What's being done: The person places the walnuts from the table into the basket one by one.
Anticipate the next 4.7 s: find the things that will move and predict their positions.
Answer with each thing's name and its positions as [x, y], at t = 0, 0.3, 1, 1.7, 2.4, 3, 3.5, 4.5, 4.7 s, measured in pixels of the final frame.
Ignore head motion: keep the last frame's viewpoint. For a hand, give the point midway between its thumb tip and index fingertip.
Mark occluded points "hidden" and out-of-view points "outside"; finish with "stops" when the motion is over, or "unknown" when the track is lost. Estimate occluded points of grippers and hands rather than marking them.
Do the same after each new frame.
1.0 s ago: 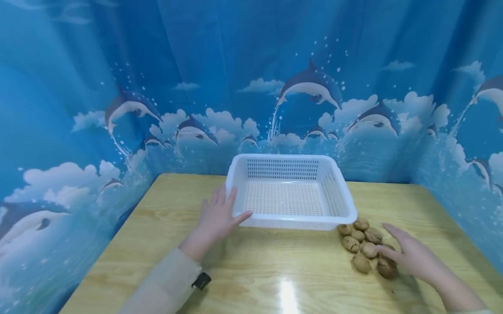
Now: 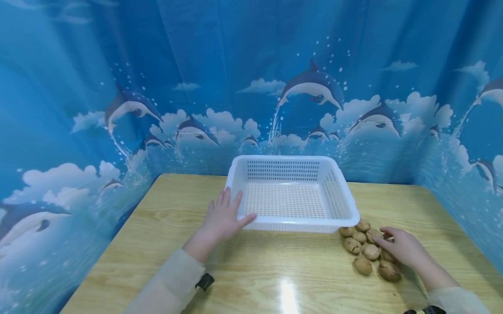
light brown walnut: [373, 236] [375, 236] [384, 232] [384, 216] [359, 200] [336, 191] [318, 183] [292, 170] [289, 169]
right hand: [377, 233] [375, 236] [384, 229] [383, 215] [358, 198] [338, 188] [319, 180] [291, 168] [288, 167]

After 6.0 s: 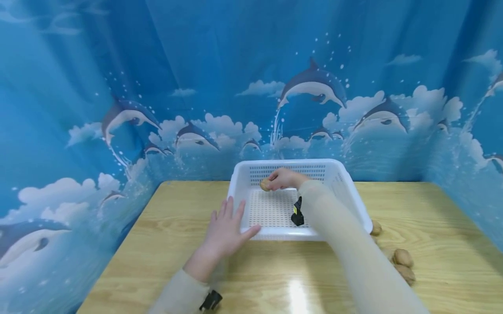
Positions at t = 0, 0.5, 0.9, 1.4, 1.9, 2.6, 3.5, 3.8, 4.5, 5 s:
light brown walnut: [266, 185] [256, 189] stops
light brown walnut: [376, 229] [376, 229] [376, 229] [376, 229] [376, 229] [376, 229] [376, 228] [376, 228] [387, 214] [384, 203]
right hand: [266, 185] [259, 185] [275, 173] [304, 173] [326, 177] [374, 199] [368, 226] [371, 227] [387, 212] [386, 199]

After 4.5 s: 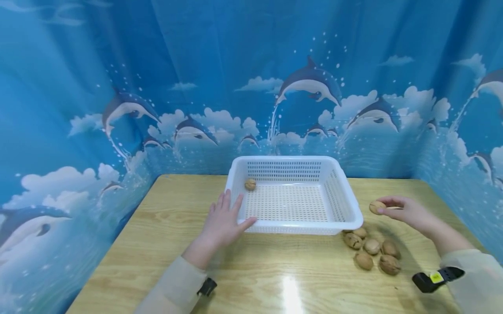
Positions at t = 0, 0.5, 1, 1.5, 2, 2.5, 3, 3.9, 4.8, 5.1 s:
light brown walnut: [377, 208] [375, 197] [356, 189] [337, 185] [324, 179] [313, 174] [301, 171] [285, 165] [273, 180] [268, 185]
right hand: [377, 205] [376, 193] [357, 186] [336, 182] [323, 176] [310, 172] [299, 168] [282, 163] [272, 181] [268, 184]

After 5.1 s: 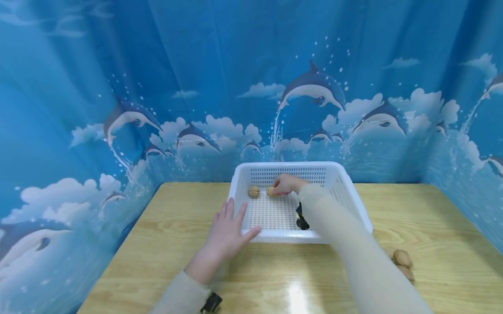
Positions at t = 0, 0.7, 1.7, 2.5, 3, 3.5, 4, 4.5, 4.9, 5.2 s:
light brown walnut: hidden hidden hidden hidden [370, 234] [385, 222] [393, 208] [384, 202] [372, 203] [360, 200]
right hand: [272, 191] [291, 177] [364, 209] unknown

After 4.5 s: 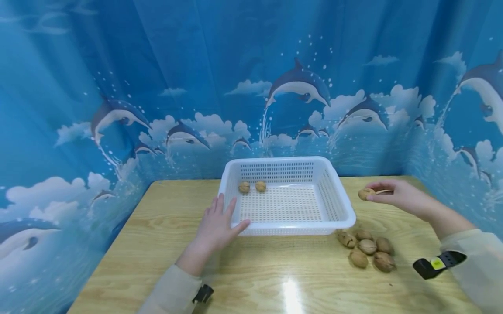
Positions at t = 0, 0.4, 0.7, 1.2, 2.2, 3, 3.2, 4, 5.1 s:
light brown walnut: [366, 194] [355, 194] [344, 192] [329, 184] [298, 171] [285, 169] [283, 173] [277, 187] [273, 185]
right hand: [366, 192] [355, 192] [343, 190] [328, 183] [296, 171] [284, 170] [282, 173] [276, 187] [298, 165]

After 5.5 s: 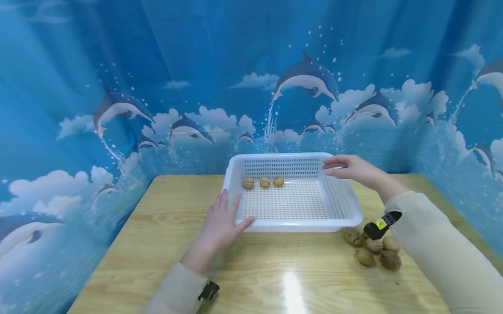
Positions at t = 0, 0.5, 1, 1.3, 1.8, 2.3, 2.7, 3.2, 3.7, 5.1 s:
walnut with dark cracks: [354, 237] [354, 237] [354, 237] [354, 237] [352, 237] [365, 226] [376, 214] [380, 200] [367, 191] [309, 163]
right hand: [324, 168] [351, 187] [362, 210] [354, 229] [349, 237] [362, 225] [375, 213] [381, 198] [366, 188] [308, 160]

